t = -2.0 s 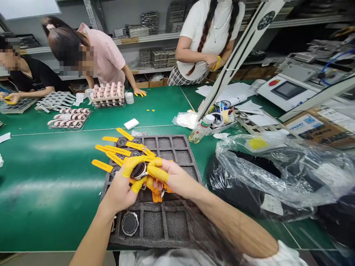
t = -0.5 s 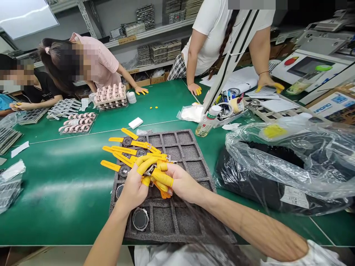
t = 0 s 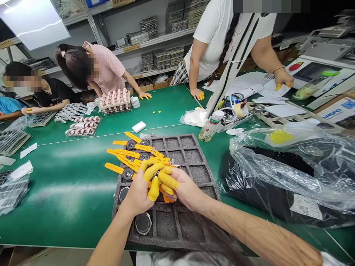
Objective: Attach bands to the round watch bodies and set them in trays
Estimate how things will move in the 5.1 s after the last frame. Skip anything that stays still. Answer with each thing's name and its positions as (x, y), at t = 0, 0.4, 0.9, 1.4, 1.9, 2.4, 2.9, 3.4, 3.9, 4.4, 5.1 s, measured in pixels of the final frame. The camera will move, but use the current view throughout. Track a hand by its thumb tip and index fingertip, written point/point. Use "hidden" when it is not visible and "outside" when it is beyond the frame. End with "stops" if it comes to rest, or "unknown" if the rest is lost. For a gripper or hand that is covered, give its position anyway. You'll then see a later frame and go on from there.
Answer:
round black watch body: (155, 174) (155, 176) (138, 197) (144, 195) stops
round black watch body: (124, 194) (124, 194) (124, 194) (125, 190) (127, 184) (128, 177) (147, 174) (145, 172) (148, 177) (141, 170) (144, 169)
long orange watch band: (168, 197) (156, 201) (119, 196) (119, 182) stops
orange buckle watch band: (169, 183) (171, 189) (158, 203) (164, 207) stops
long orange watch band: hidden hidden hidden hidden (159, 161) (153, 187) (161, 195) (161, 196) (163, 197) (160, 191) (162, 192)
orange buckle watch band: hidden hidden hidden hidden hidden hidden hidden hidden hidden (178, 181) (172, 175)
left hand: (159, 180)/(166, 166) (155, 184)/(160, 162) (120, 190)/(125, 195) (124, 199)/(123, 199) (126, 202)/(123, 202) (128, 183)/(131, 174) (141, 178)/(155, 159) (147, 180)/(155, 162) (149, 184)/(156, 166) (147, 175)/(143, 170) (151, 172)/(149, 160)
right hand: (158, 176)/(162, 183) (158, 181)/(160, 183) (167, 205)/(161, 203) (169, 177)/(168, 175) (162, 175)/(161, 169) (148, 173)/(156, 175) (145, 183)/(154, 186) (148, 176)/(154, 181) (146, 178)/(154, 183) (181, 177)/(172, 166) (168, 163)/(166, 181)

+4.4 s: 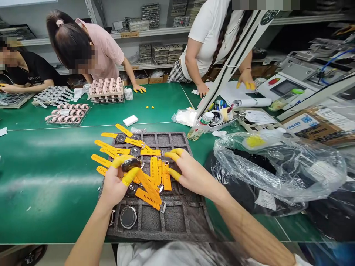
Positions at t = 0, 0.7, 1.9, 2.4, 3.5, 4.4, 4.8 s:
round black watch body: (131, 164) (133, 163) (141, 172) (119, 172) (112, 189) stops
round black watch body: (128, 216) (128, 216) (128, 216) (128, 216) (131, 215) (136, 178) (138, 162)
long orange watch band: (149, 185) (151, 187) (152, 192) (96, 165) (92, 182) stops
orange buckle watch band: (166, 176) (164, 170) (156, 169) (144, 172) (133, 198) stops
long orange watch band: hidden hidden hidden hidden (153, 163) (174, 135) (159, 178)
left hand: (137, 169)/(133, 164) (141, 166)/(140, 154) (143, 177)/(152, 161) (113, 179)/(123, 162) (127, 222)/(128, 218) (129, 213)/(129, 216) (133, 171)/(144, 158)
right hand: (169, 172)/(162, 162) (161, 158)/(156, 176) (143, 177)/(147, 180) (149, 179)/(145, 177) (156, 178)/(153, 178) (176, 147)/(171, 142) (147, 177)/(147, 180)

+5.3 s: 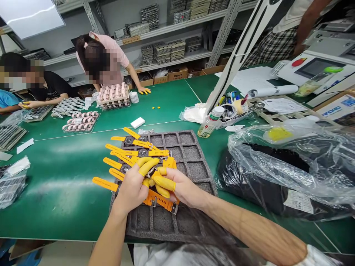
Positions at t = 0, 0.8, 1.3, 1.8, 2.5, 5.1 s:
round black watch body: (151, 171) (150, 176) (144, 171) (137, 163) (158, 170) (140, 214)
long orange watch band: (165, 192) (172, 190) (163, 194) (158, 191) (169, 195) hidden
orange buckle watch band: hidden hidden (175, 172) (181, 169) (168, 177) (161, 221)
left hand: (145, 176)/(161, 159) (153, 180)/(160, 168) (148, 175)/(147, 169) (146, 164)/(139, 161) (151, 175)/(165, 159) unknown
right hand: (154, 178)/(158, 183) (160, 173)/(161, 178) (174, 172)/(176, 163) (180, 158)/(186, 157) (157, 181)/(162, 184) (173, 231)/(165, 230)

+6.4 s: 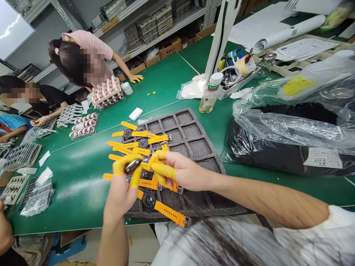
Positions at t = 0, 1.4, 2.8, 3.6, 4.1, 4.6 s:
round black watch body: (133, 165) (145, 166) (147, 163) (135, 176) (124, 207) (120, 217)
long orange watch band: (160, 174) (172, 173) hidden hidden hidden (106, 212)
orange buckle watch band: (174, 186) (166, 158) (159, 167) (162, 171) (145, 205) (148, 216)
left hand: (135, 173)/(133, 159) (149, 167)/(147, 159) (149, 170)/(152, 151) unknown
right hand: (150, 167)/(153, 169) (163, 156)/(155, 158) (148, 163)/(157, 169) (155, 183)/(157, 172) (158, 210)/(155, 215) (158, 223)/(157, 227)

